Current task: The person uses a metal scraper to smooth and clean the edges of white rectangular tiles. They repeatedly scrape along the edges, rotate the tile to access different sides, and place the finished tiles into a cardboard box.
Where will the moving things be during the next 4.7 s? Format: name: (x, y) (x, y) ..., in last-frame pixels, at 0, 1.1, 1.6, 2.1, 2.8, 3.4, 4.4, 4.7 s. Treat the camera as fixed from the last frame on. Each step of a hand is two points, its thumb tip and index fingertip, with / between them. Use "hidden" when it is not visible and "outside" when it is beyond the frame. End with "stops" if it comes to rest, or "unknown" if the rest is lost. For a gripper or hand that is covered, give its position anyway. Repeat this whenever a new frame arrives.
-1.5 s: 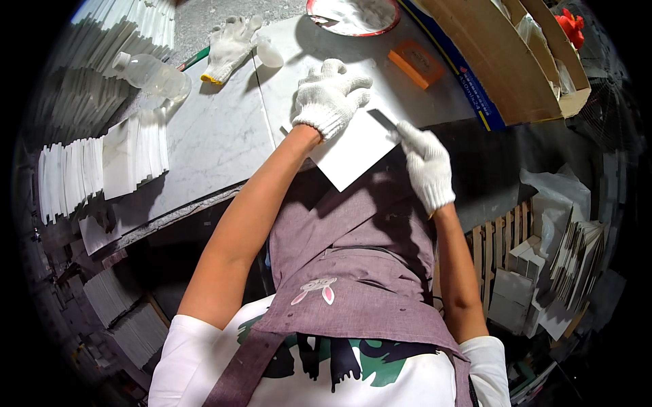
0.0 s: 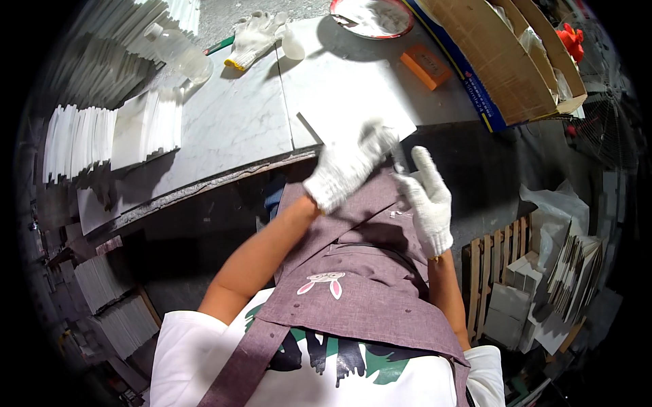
white square tile: (351, 114) (340, 127) (339, 125) (342, 121) (333, 101) (335, 103) (341, 120) (343, 121)
metal scraper blade: (398, 159) (383, 130) (378, 134) (424, 162) (351, 78) (339, 106) (351, 129) (419, 116)
left hand: (387, 133)/(381, 125) (335, 163)/(353, 154) (338, 162)/(352, 153) (363, 170)/(370, 131) (325, 150)/(332, 114) (316, 169)/(338, 126) (315, 179)/(338, 146) (321, 165)/(346, 130)
right hand: (405, 180)/(416, 151) (409, 141)/(397, 128) (403, 149)/(392, 138) (422, 186)/(417, 170) (375, 109)/(361, 89) (377, 137)/(359, 117) (375, 164)/(364, 140) (425, 155)/(422, 128)

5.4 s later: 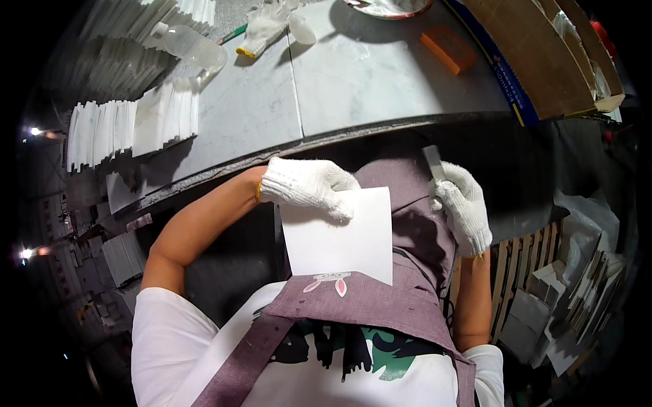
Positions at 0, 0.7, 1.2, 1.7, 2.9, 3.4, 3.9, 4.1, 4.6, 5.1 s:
white square tile: (338, 234) (338, 243) (350, 257) (356, 265) (358, 270) (356, 258) (348, 245) (340, 239) (330, 225) (336, 136)
metal scraper blade: (434, 164) (367, 220) (396, 191) (357, 244) (362, 258) (413, 161) (387, 238) (415, 216) (421, 132) (417, 51)
left hand: (351, 224)/(352, 214) (359, 169)/(365, 201) (343, 258)/(358, 231) (346, 251)/(355, 239) (359, 264)/(366, 248) (352, 264)/(367, 241) (342, 241)/(353, 222) (328, 234)/(340, 218) (318, 210)/(323, 195) (294, 123)/(311, 106)
right hand: (439, 184)/(433, 169) (409, 207)/(389, 201) (422, 208)/(408, 187) (402, 229)/(377, 217) (410, 247)/(389, 236) (436, 205)/(415, 178) (415, 244)/(394, 216) (419, 228)/(400, 218) (372, 231)/(359, 222) (437, 78)/(434, 69)

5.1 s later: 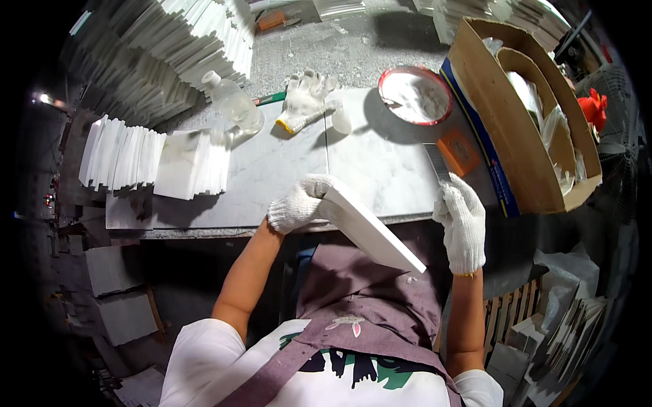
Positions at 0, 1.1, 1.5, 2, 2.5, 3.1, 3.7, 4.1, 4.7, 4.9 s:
white square tile: (367, 229) (371, 192) (389, 167) (400, 161) (398, 167) stops
metal scraper blade: (437, 163) (420, 118) (430, 108) (410, 129) (403, 130) (403, 131) (402, 131) (399, 131) (405, 129) (392, 132)
left hand: (337, 216)/(347, 198) (337, 195)/(336, 175) (359, 170)/(357, 149) (378, 164)/(377, 142) (381, 167)/(379, 142) (381, 168)/(379, 145) (379, 168)/(379, 146) (376, 169)/(377, 145) (378, 165)/(380, 149) (383, 166)/(383, 150)
right hand: (449, 190)/(446, 177) (436, 127)/(436, 120) (454, 121)/(452, 115) (442, 146)/(440, 136) (431, 149)/(433, 136) (432, 154)/(434, 136) (429, 154)/(433, 136) (427, 157)/(430, 136) (439, 151)/(436, 140) (426, 151)/(423, 142)

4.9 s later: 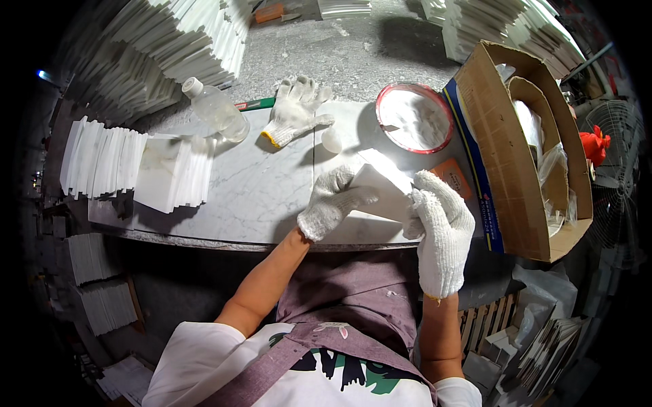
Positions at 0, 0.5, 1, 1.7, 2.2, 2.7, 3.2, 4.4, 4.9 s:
white square tile: (386, 195) (387, 196) (390, 203) (371, 214) (341, 224) (346, 211) (372, 220) (383, 234) (384, 234)
metal scraper blade: (387, 170) (394, 177) (455, 137) (436, 141) stops
small translucent squeeze bottle: (332, 140) (332, 140) (332, 140) (332, 140) (332, 140) (398, 142) (425, 210) (406, 219) (410, 220)
left hand: (372, 195)/(374, 177) (369, 201)/(371, 182) (359, 205)/(358, 193) (338, 215)/(342, 200) (305, 221)/(313, 203) (306, 212)/(314, 193) (341, 214)/(350, 195) (358, 225)/(366, 206) (361, 226)/(369, 207)
right hand: (421, 194)/(418, 180) (429, 201)/(425, 186) (478, 163)/(477, 152) (445, 143)/(460, 133) (338, 156)/(352, 133) (395, 157)/(406, 134) (437, 223)/(438, 181) (421, 221)/(415, 194) (424, 221)/(417, 192)

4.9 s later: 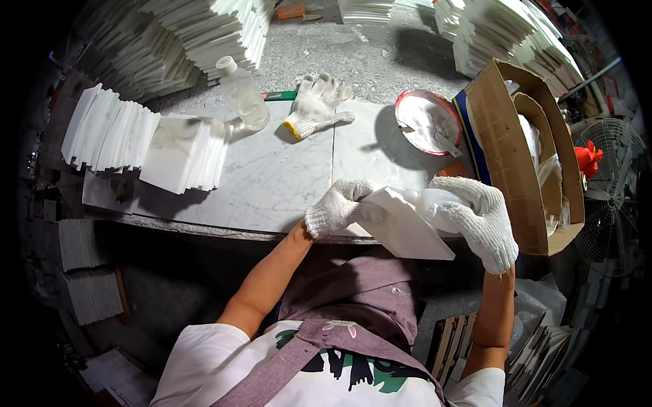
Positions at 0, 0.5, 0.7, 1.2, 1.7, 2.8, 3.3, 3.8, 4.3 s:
white square tile: (401, 226) (403, 226) (402, 227) (401, 227) (366, 221) (356, 204) (400, 192) (406, 200) (395, 193)
small translucent squeeze bottle: (436, 206) (436, 206) (436, 205) (435, 204) (400, 165) (365, 137) stops
left hand: (382, 217)/(386, 200) (380, 217)/(387, 198) (380, 216)/(386, 199) (378, 215)/(385, 199) (329, 213)/(337, 196) (317, 194)/(319, 181) (386, 165)/(387, 162) (381, 173)/(382, 158) (386, 205)/(389, 198)
right hand: (445, 209)/(436, 185) (444, 209)/(437, 185) (444, 209)/(437, 185) (445, 208)/(438, 176) (394, 178)/(392, 163) (397, 179)/(416, 154) (434, 203)/(426, 188) (441, 211)/(431, 196) (427, 213)/(418, 205)

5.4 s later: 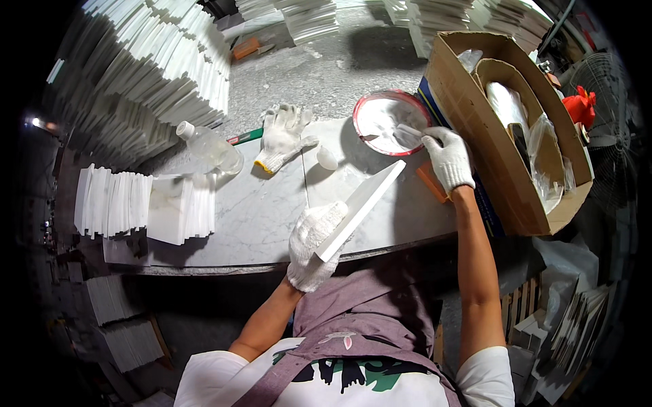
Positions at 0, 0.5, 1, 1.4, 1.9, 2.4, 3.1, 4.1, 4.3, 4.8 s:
white square tile: (357, 209) (343, 197) (357, 215) (339, 227) (339, 230) (339, 234) stops
metal scraper blade: (411, 132) (412, 126) (442, 177) (404, 197) (342, 223) (334, 242) (346, 248) (358, 250) (347, 247) (360, 243)
left hand: (347, 232)/(345, 215) (337, 224)/(331, 207) (338, 233)/(336, 213) (320, 237)/(322, 213) (316, 235)/(320, 212) (313, 239)/(321, 223) (312, 244)/(323, 226) (308, 245)/(320, 226) (309, 245)/(319, 227) (313, 247)/(319, 231)
right hand: (426, 138)/(427, 133) (430, 144)/(427, 134) (452, 198)/(446, 178) (426, 209)/(417, 189) (377, 215)/(361, 202) (366, 228)/(351, 219) (379, 237)/(362, 229) (394, 239)/(379, 229) (386, 235)/(369, 226) (397, 240)/(382, 229)

